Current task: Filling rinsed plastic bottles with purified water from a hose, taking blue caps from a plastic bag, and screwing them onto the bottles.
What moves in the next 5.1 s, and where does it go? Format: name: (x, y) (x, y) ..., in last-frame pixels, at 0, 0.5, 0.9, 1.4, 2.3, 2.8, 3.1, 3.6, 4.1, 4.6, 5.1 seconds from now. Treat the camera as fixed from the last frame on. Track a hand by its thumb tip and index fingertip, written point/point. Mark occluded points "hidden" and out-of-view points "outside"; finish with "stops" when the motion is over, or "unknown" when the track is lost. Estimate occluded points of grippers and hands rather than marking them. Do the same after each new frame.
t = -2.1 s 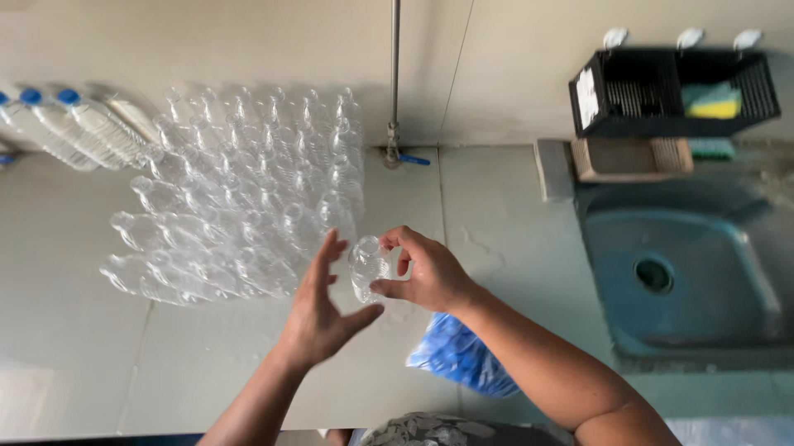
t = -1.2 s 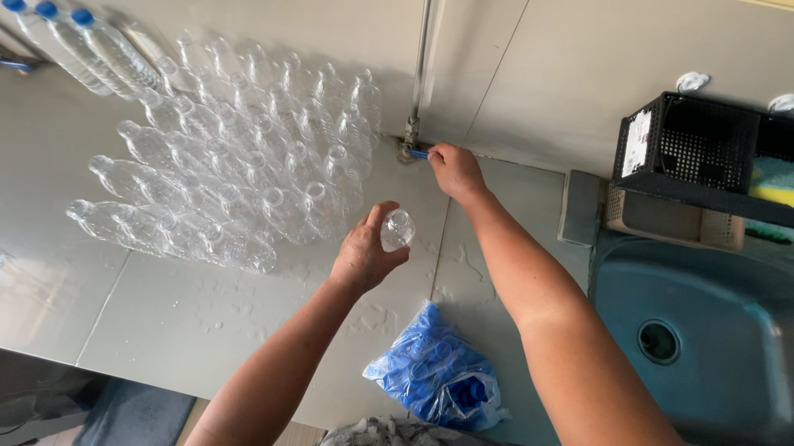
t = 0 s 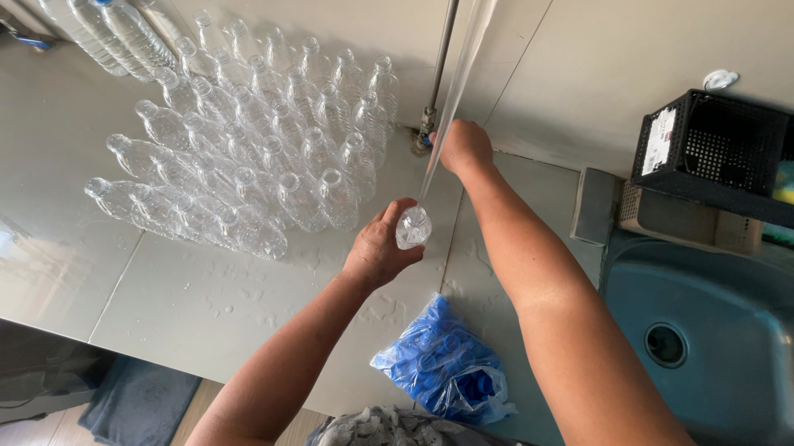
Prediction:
right hand: (434, 139)/(443, 150) (426, 137)/(433, 148) (433, 139)/(444, 147) (439, 140)/(444, 146) (444, 149)/(442, 158) stops

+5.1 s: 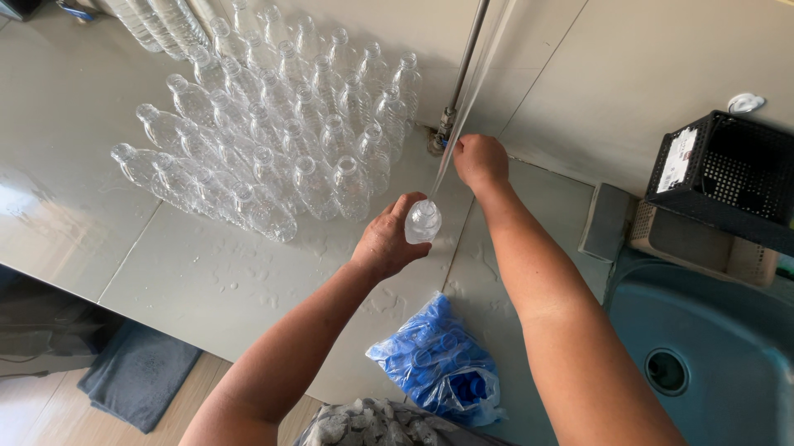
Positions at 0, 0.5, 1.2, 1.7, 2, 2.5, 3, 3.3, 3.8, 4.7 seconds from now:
blue valve lever: (443, 142) (450, 151) (456, 153) (456, 153) (453, 149) hidden hidden hidden hidden (455, 154)
left hand: (428, 257)/(424, 206) (431, 255)/(423, 204) (433, 253)/(424, 195) (431, 252)/(425, 196) (442, 246)/(441, 212) (440, 239)/(437, 208) (439, 239)/(436, 207) (439, 241)/(436, 208) (439, 243)/(436, 210) (442, 237)/(435, 215)
right hand: (461, 150)/(461, 162) (458, 159)/(459, 171) (519, 353)/(521, 347) (476, 246)/(480, 237) (445, 153)/(452, 150) (446, 147)/(447, 154) (444, 146)/(447, 154) (443, 147)/(449, 153) (442, 148)/(445, 162) (459, 388)/(460, 381)

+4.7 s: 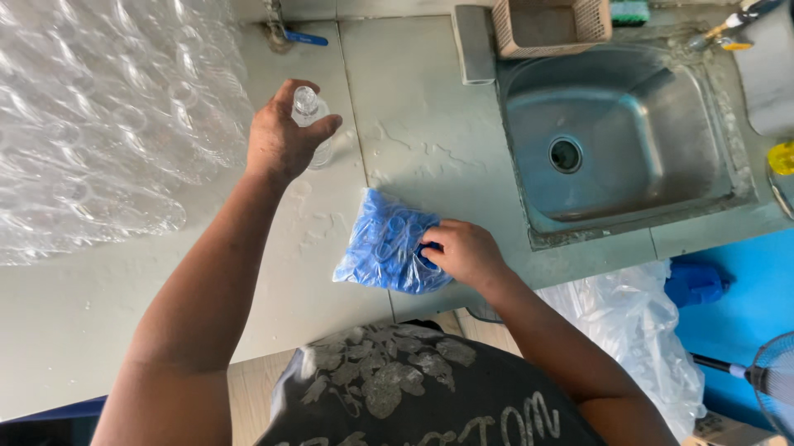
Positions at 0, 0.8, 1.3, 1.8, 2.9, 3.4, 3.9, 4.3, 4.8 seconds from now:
clear plastic bottle: (311, 124) (304, 137) (304, 137) (317, 123) (323, 114) (321, 147) (295, 149) (306, 194) (301, 174)
blue bottle cap: hidden (349, 261) (331, 172) (269, 92) (313, 91) (316, 107) (319, 127) (322, 147) hidden
left hand: (338, 128)/(318, 109) (351, 246)/(355, 239) (338, 203)/(332, 193) (348, 140)/(317, 103) (343, 135)/(322, 84) (345, 168)/(311, 100) (260, 151)/(282, 152) (274, 186)/(304, 206) (257, 201)/(264, 204)
right hand: (427, 257)/(424, 252) (364, 240)/(364, 239) (351, 188)/(343, 162) (324, 112)/(308, 100) (317, 100)/(337, 80) (317, 87)/(341, 82) unknown

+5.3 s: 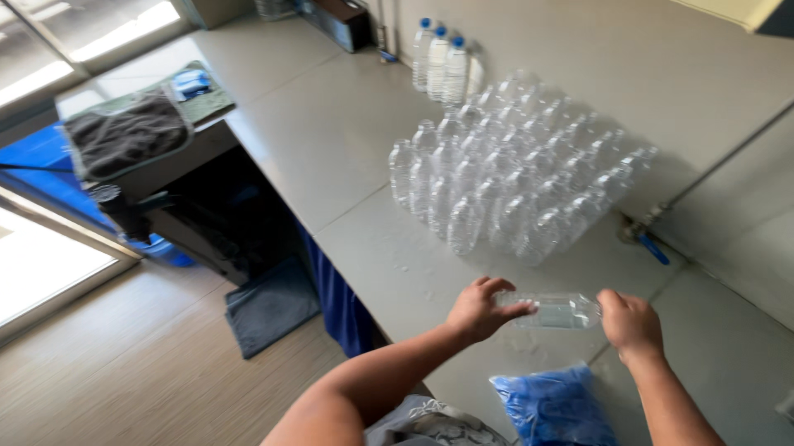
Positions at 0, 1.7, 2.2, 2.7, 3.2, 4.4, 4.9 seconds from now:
clear plastic bottle: (553, 311) (377, 58) (412, 42) (438, 48) (491, 61) stops
clear plastic bottle: (465, 225) (465, 225) (465, 225) (465, 225) (465, 225) (586, 286) (589, 275)
blue bottle cap: hidden (378, 37) (417, 20) (431, 17) (458, 10) hidden hidden
blue valve lever: (654, 249) (654, 249) (654, 249) (654, 249) (654, 249) (648, 228) (649, 226)
left hand: (536, 318)/(518, 297) (397, 85)/(383, 64) (415, 63)/(411, 38) (442, 98)/(447, 85) (477, 223)/(471, 202) (614, 295)/(599, 274) (616, 283)/(603, 264)

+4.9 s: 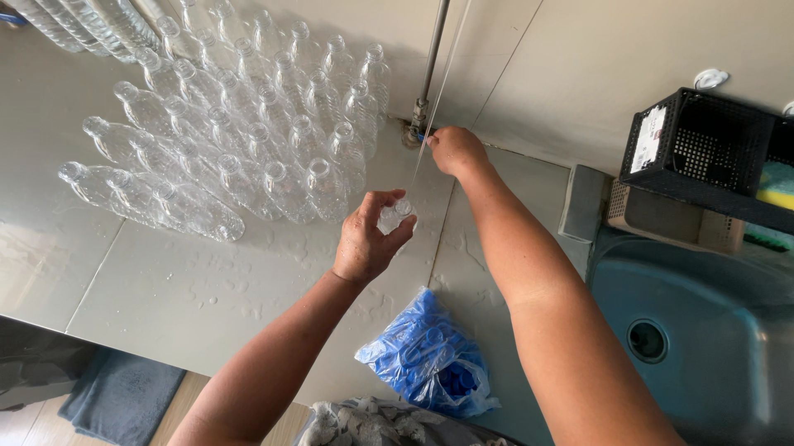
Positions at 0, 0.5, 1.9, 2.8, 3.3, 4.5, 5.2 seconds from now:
left hand: (412, 227)/(392, 213) (412, 228)/(391, 214) (416, 227)/(401, 203) (418, 247)/(410, 202) stops
right hand: (432, 146)/(435, 150) (430, 144)/(432, 151) (420, 134)/(434, 144) (422, 135)/(434, 143) (420, 136)/(435, 145) (433, 138)/(436, 149) (432, 137)/(437, 150)

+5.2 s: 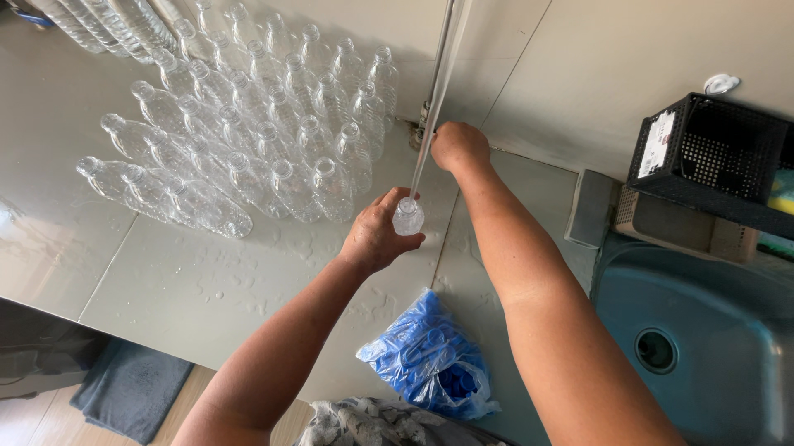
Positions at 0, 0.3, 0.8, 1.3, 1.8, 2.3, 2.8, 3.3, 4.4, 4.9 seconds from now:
clear plastic bottle: (407, 218) (408, 218) (406, 219) (407, 219) (406, 218) (404, 218) (408, 219) (397, 231) stops
blue bottle cap: hidden hidden hidden hidden hidden hidden hidden hidden (432, 348) (416, 216)
left hand: (421, 249)/(415, 204) (422, 249)/(415, 204) (422, 246)/(416, 203) (421, 248)/(416, 204) (420, 248)/(414, 205) (420, 248)/(413, 203) (421, 248)/(417, 202) (406, 269)/(387, 204) (426, 364)/(418, 363) (403, 280)/(374, 212)
right hand: (438, 139)/(443, 152) (440, 139)/(444, 150) (438, 151)/(439, 163) (438, 146)/(443, 156) (439, 145)/(443, 158) (438, 149)/(441, 160) (467, 278)/(472, 281) (439, 382)/(451, 372) (430, 364)/(435, 349) (422, 237)/(412, 210)

